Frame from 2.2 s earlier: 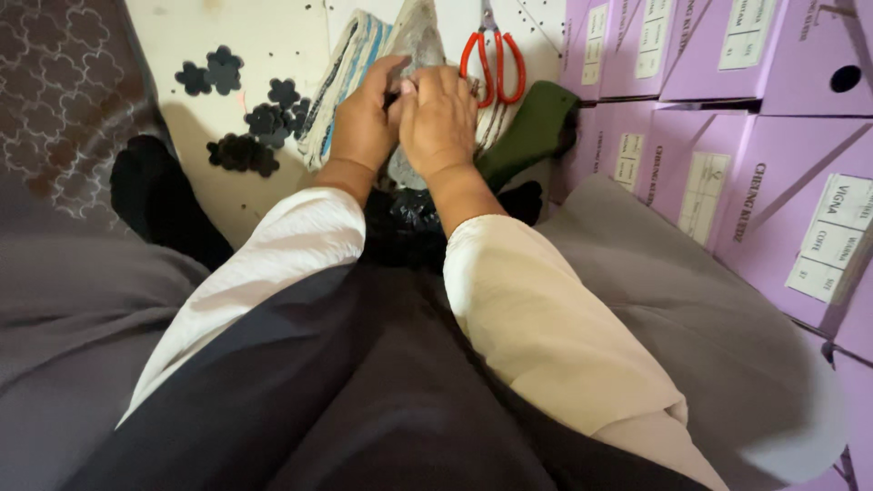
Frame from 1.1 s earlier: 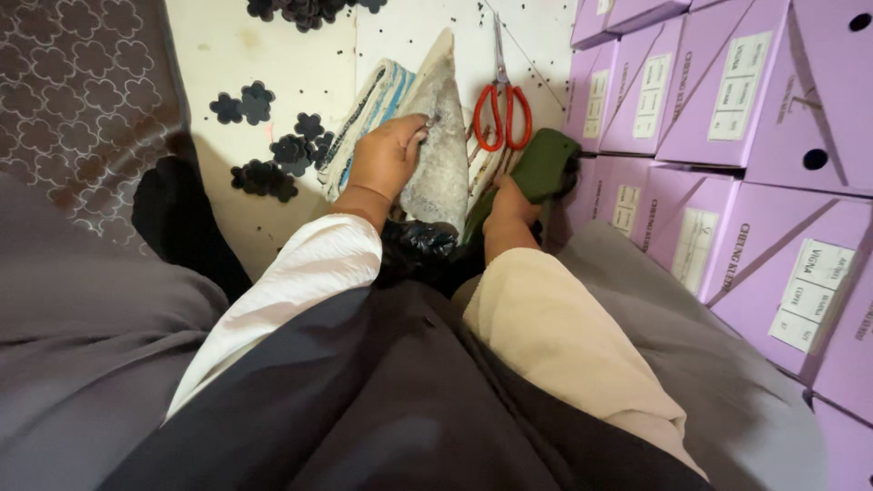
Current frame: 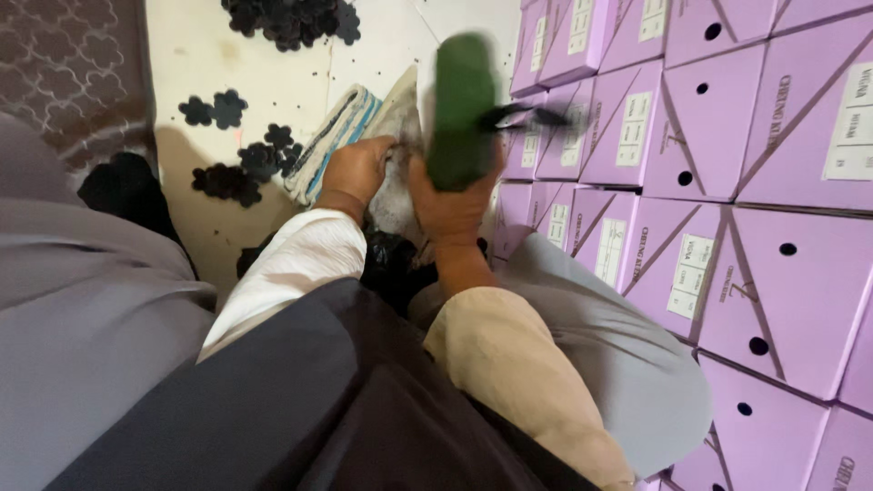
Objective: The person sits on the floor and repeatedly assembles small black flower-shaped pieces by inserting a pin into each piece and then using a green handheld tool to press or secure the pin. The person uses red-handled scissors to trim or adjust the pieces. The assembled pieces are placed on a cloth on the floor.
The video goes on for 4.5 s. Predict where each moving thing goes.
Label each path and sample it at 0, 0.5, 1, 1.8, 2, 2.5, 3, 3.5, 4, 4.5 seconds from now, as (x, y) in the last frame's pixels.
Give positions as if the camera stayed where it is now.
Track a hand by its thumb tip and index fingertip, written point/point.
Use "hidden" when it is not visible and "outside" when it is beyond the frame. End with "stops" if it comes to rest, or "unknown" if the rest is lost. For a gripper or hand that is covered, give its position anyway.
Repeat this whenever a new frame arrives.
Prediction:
green mallet-like tool: (462, 125) (428, 138) (419, 147) (455, 123) (423, 150) (470, 195) (486, 194) stops
metal pin punch: (397, 145) (396, 145) (398, 145) (401, 145) (399, 145) (394, 143) (396, 142) (401, 139) (417, 115) (482, 120)
black flower-shaped piece: hidden hidden hidden hidden hidden (384, 151) (383, 153) (383, 139) (403, 101) (473, 97)
left hand: (384, 149)/(394, 140) (384, 150)/(393, 142) (381, 152)/(394, 143) (383, 152)/(391, 144) (380, 152)/(393, 143) (387, 158)/(386, 143) (382, 160)/(383, 144) (379, 148)/(370, 132) (403, 107)/(400, 96) (459, 98)/(465, 90)
right hand: (409, 165)/(467, 126) (398, 175)/(437, 136) (396, 180)/(442, 148) (406, 170)/(466, 136) (402, 187)/(435, 147) (446, 203)/(494, 206) (396, 154)/(420, 116) (413, 134)/(409, 129) (425, 125)/(428, 116) (484, 133)/(487, 133)

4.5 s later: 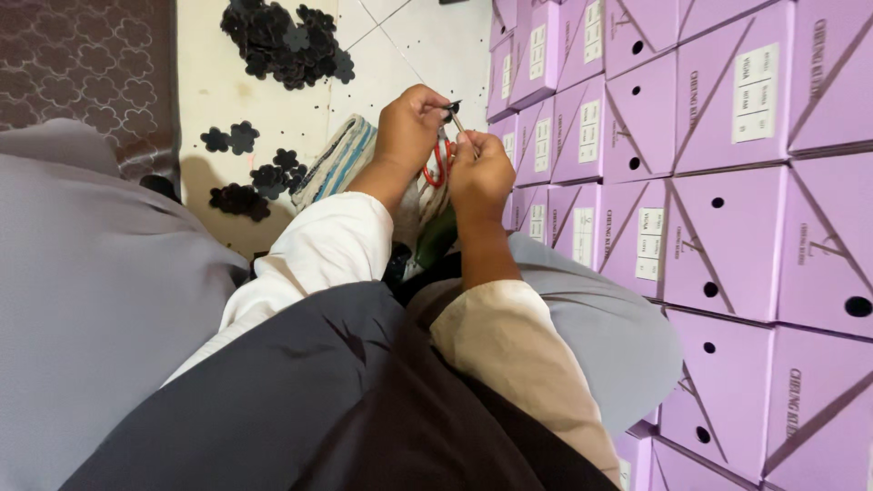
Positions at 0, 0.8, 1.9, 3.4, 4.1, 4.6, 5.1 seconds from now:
metal pin punch: (460, 125) (496, 85) (521, 77) (538, 81) stops
black flower-shaped piece: (452, 109) (489, 55) (488, 27) (509, 72) (497, 80) (506, 74) (499, 81)
left hand: (440, 111)/(445, 104) (483, 67)/(473, 58) (487, 48)/(472, 5) (493, 76)/(492, 73) (491, 68)/(496, 76) (500, 76)/(500, 80) (492, 75)/(494, 84)
right hand: (462, 135)/(465, 137) (500, 100)/(498, 103) (514, 89)/(503, 90) (520, 83)/(510, 83) (519, 84)/(504, 87) (515, 82)/(506, 80) (512, 85)/(502, 91)

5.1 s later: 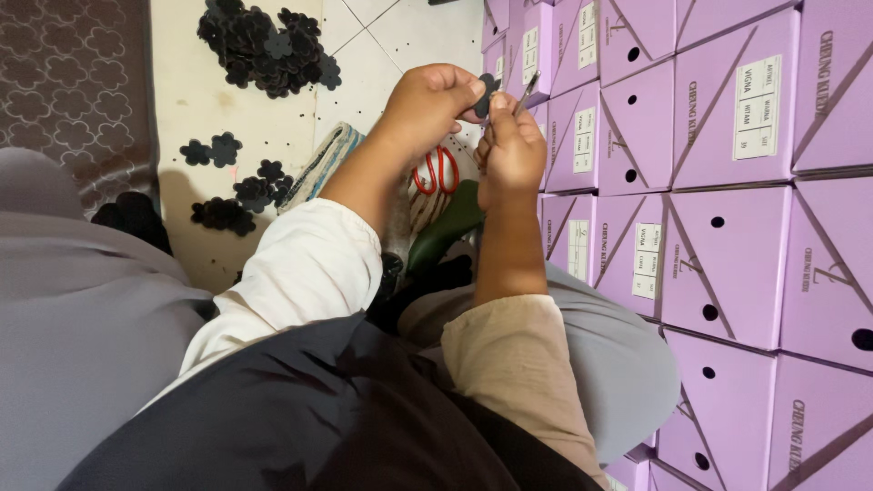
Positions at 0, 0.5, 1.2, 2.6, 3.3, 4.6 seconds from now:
red-handled scissors: (435, 154) (435, 154) (435, 154) (519, 24) (600, 62) (597, 69)
metal pin punch: (524, 94) (469, 133) (382, 199) hidden hidden hidden
black flower-shaped piece: (486, 93) (443, 68) (412, 84) outside outside outside
left hand: (479, 87)/(481, 95) (438, 65)/(439, 65) (425, 91)/(415, 77) outside outside (558, 6)/outside
right hand: (500, 97)/(490, 103) (460, 140)/(449, 151) (392, 184)/(399, 182) (492, 64)/outside (558, 105)/(643, 57) (561, 107)/(606, 93)

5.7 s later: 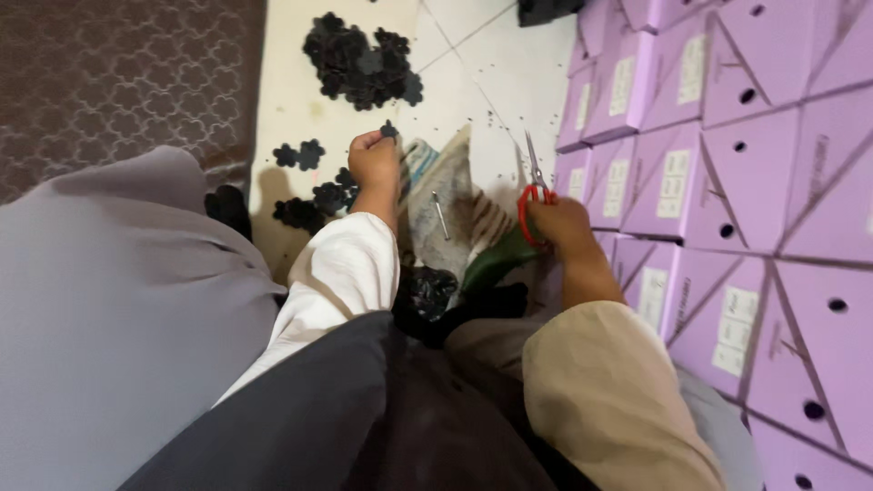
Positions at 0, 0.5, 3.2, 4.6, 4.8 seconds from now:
red-handled scissors: (537, 191) (519, 194) (509, 197) (509, 182) (509, 182)
left hand: (389, 132)/(380, 127) (498, 7)/(485, 6) (569, 371)/(587, 342) (328, 206)/(310, 192) (320, 207)/(311, 198)
right hand: (526, 207)/(536, 213) (499, 200)/(509, 209) (494, 213)/(500, 208) (443, 224)/(451, 218) (444, 231)/(453, 219)

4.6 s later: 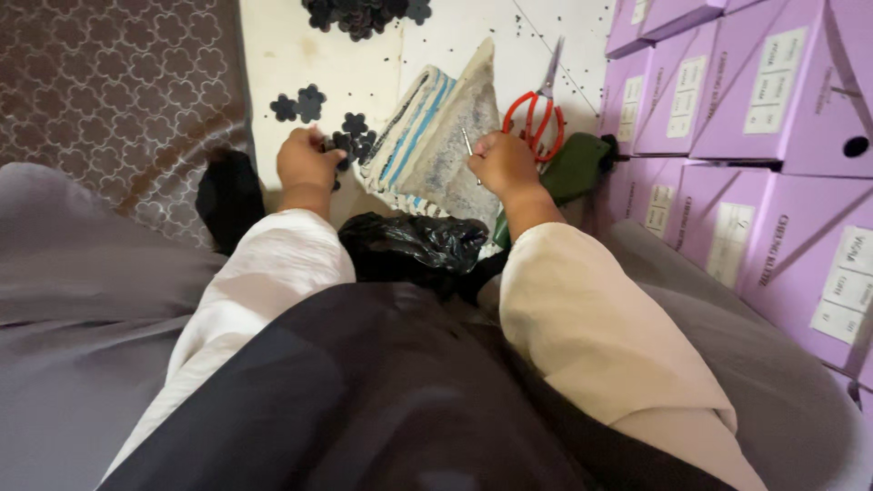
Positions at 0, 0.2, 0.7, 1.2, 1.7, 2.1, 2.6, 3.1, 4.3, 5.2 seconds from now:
metal pin punch: (469, 150) (490, 158) (524, 163) (496, 78) (541, 41) (533, 26) (536, 16) (538, 13) hidden (557, 170)
black flower-shaped piece: (334, 147) (328, 148) (324, 117) (420, 92) (462, 69) (460, 68) (457, 61) (455, 67) (461, 85) (454, 143)
left hand: (342, 154)/(321, 140) (333, 155)/(323, 146) (321, 116)/(317, 110) (413, 100)/(412, 89) (441, 76)/(449, 60) (453, 81)/(444, 67) (448, 68)/(441, 55) (447, 69)/(440, 60) (451, 83)/(446, 69) (448, 136)/(446, 123)
right hand: (469, 161)/(478, 153) (470, 169)/(480, 153) (470, 159)/(483, 152) (463, 98)/(462, 110) (471, 65)/(474, 63) (471, 59)/(472, 57) (479, 52)/(471, 61) (477, 59)/(474, 70) (517, 93)/(515, 78) (505, 129)/(501, 119)

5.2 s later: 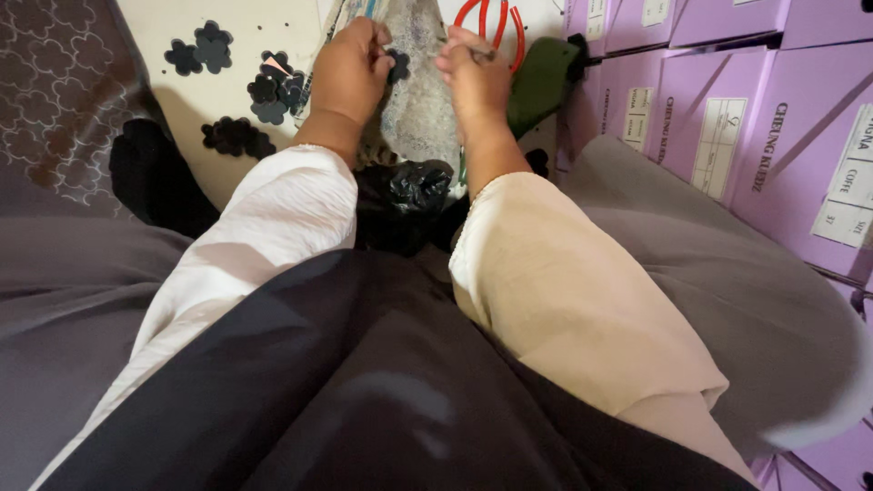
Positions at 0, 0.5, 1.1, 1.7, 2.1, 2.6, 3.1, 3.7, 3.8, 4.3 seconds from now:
metal pin punch: (476, 53) (442, 57) (435, 66) (433, 72) (428, 76) (431, 75) (421, 67) (407, 57) (407, 54) (337, 2)
left hand: (388, 58)/(381, 41) (394, 72)/(348, 29) (393, 71)/(344, 41) (377, 67)/(346, 40) (390, 71)/(348, 47) (385, 67)/(349, 45) (395, 68)/(394, 31) (399, 59)/(397, 18) (401, 59)/(398, 18) (372, 61)/(329, 7)
right hand: (453, 39)/(448, 28) (419, 61)/(416, 52) (411, 68)/(411, 56) (410, 65)/(410, 61) (408, 74)/(410, 66) (411, 71)/(411, 67) (404, 67)/(408, 59) (402, 64)/(409, 46) (406, 65)/(410, 49) (414, 60)/(417, 50)

